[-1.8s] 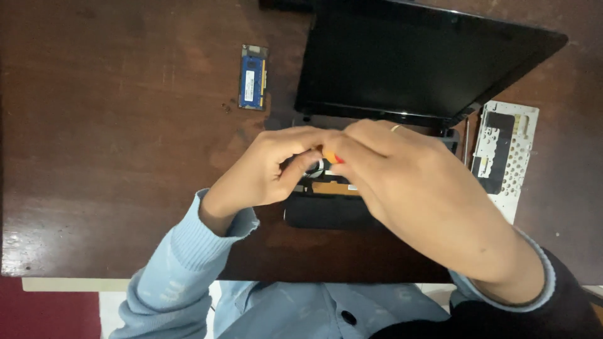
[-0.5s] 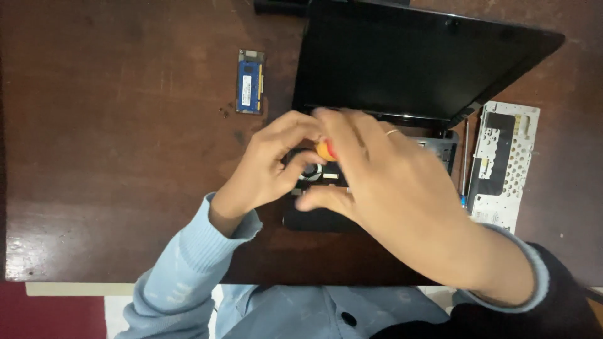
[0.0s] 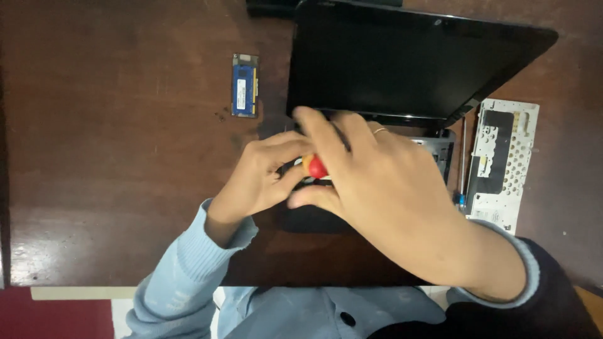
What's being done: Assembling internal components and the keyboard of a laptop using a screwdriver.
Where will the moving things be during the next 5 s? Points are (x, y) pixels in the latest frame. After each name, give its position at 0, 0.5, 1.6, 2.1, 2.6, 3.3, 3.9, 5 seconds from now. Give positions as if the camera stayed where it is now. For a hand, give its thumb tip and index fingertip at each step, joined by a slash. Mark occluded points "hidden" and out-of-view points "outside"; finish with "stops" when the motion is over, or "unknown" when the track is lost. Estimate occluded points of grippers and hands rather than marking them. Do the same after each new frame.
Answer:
yellow screwdriver with red cap: (314, 166) (318, 162) (309, 138) (331, 176) (383, 212) (329, 241) (303, 257) (273, 300)
tiny dark screw: hidden hidden hidden hidden (472, 237) (429, 242) (413, 248) (381, 253)
left hand: (315, 166)/(320, 159) (320, 158)/(320, 151) (306, 140)/(323, 154) (323, 175)/(339, 159) (385, 221)/(381, 196) (327, 246)/(325, 225) (304, 265)/(301, 243) (283, 307)/(268, 291)
right hand: (304, 181)/(324, 151) (286, 171)/(330, 148) (474, 198)/(482, 189) (483, 207)/(478, 201) (476, 249)/(505, 240) (425, 246)/(439, 241) (409, 255)/(416, 248) (380, 259)/(374, 242)

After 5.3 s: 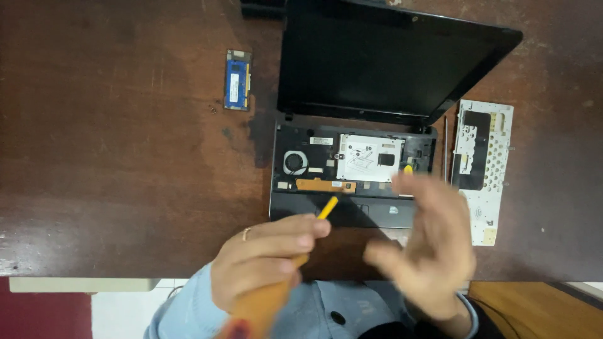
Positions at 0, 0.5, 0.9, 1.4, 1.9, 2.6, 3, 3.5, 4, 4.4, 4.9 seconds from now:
yellow screwdriver with red cap: (283, 273) (342, 191) (309, 178) (280, 183) (281, 188) (282, 195) (280, 198) (291, 190) (302, 181) (311, 174) (435, 208)
left hand: (295, 273)/(293, 265) (287, 209)/(262, 165) (286, 216)/(268, 179) (277, 199)/(270, 164) (277, 182)/(301, 172) (272, 196)/(296, 188) (281, 207)/(286, 173) (279, 198)/(297, 171) (280, 188)/(285, 193) (285, 195)/(287, 154) (309, 152)/(277, 116)
right hand: (364, 245)/(405, 180) (350, 207)/(375, 181) (314, 190)/(326, 167) (293, 199)/(281, 177) (331, 195)/(267, 181) (284, 226)/(290, 169) (264, 186)/(304, 191) (300, 193)/(281, 190) (259, 205)/(272, 187) (324, 164)/(323, 149) (426, 176)/(440, 161)

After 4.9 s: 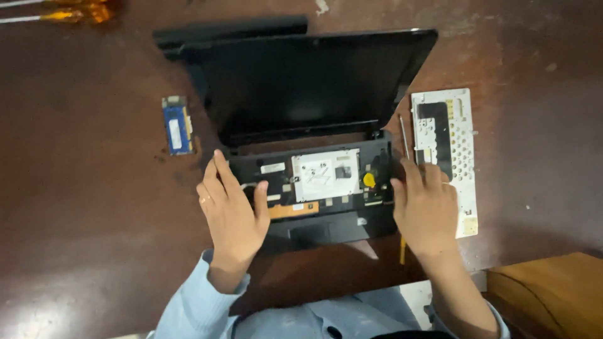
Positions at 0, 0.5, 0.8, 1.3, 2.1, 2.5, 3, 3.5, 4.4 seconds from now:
laptop keyboard with black keys and silver back: (447, 162) (447, 162) (447, 162) (447, 162) (462, 187) (451, 200) (242, 191) (230, 185) (311, 188)
left hand: (261, 182)/(222, 153) (273, 185)/(229, 151) (296, 217)/(237, 151) (284, 241)/(243, 154) (329, 252)/(333, 213) (445, 286)/(441, 247) (212, 275)/(206, 265) (157, 275)/(169, 260) (228, 226)/(231, 212)
right hand: (392, 179)/(403, 162) (355, 170)/(371, 139) (345, 184)/(367, 144) (365, 188)/(391, 145) (474, 219)/(468, 199) (461, 230)/(456, 235) (367, 207)/(373, 181) (367, 204)/(374, 175) (392, 224)/(389, 212)

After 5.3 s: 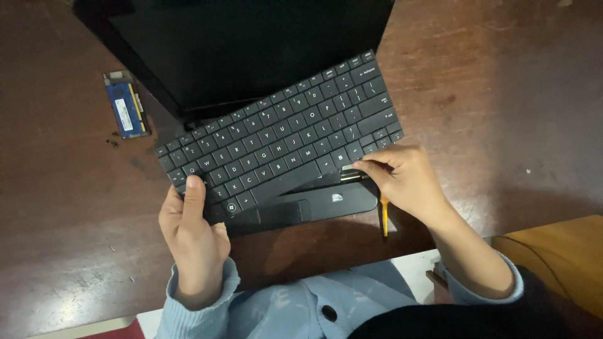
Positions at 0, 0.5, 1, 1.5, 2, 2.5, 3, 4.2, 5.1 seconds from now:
laptop keyboard with black keys and silver back: (285, 137) (284, 139) (286, 137) (285, 138) (284, 140) (284, 139) (284, 137) (285, 136) (274, 152)
left hand: (189, 178)/(203, 171) (192, 180)/(203, 167) (192, 179)/(204, 170) (191, 179)/(205, 170) (189, 176)/(207, 174) (190, 177)/(209, 174) (189, 179)/(207, 178) (192, 177)/(209, 176) (200, 198)/(215, 196)
right hand: (355, 168)/(353, 163) (355, 165)/(355, 164) (356, 170)/(356, 170) (356, 168)/(361, 172) (363, 170)/(364, 171) (361, 168)/(369, 176) (362, 171)/(364, 175) (363, 165)/(363, 168) (356, 181)/(364, 152)

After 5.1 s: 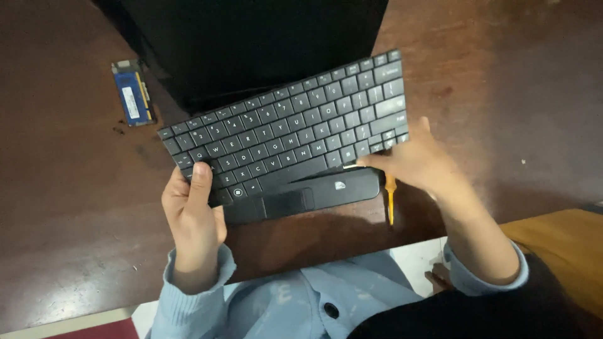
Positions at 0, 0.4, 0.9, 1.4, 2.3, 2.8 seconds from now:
laptop keyboard with black keys and silver back: (290, 130) (264, 128) (245, 134) (245, 134) hidden hidden
black HP laptop: (270, 81) (270, 81) (270, 81) (270, 81) (278, 130) (282, 128)
left hand: (196, 162)/(212, 161) (200, 170)/(189, 158) (215, 171)/(144, 142) (303, 170)/(270, 112) (232, 183)/(198, 154) (96, 155)/(176, 121)
right hand: (354, 158)/(364, 129) (385, 131)/(383, 51) (374, 130)/(360, 69) outside (422, 178)/(410, 167) (381, 142)/(391, 71)

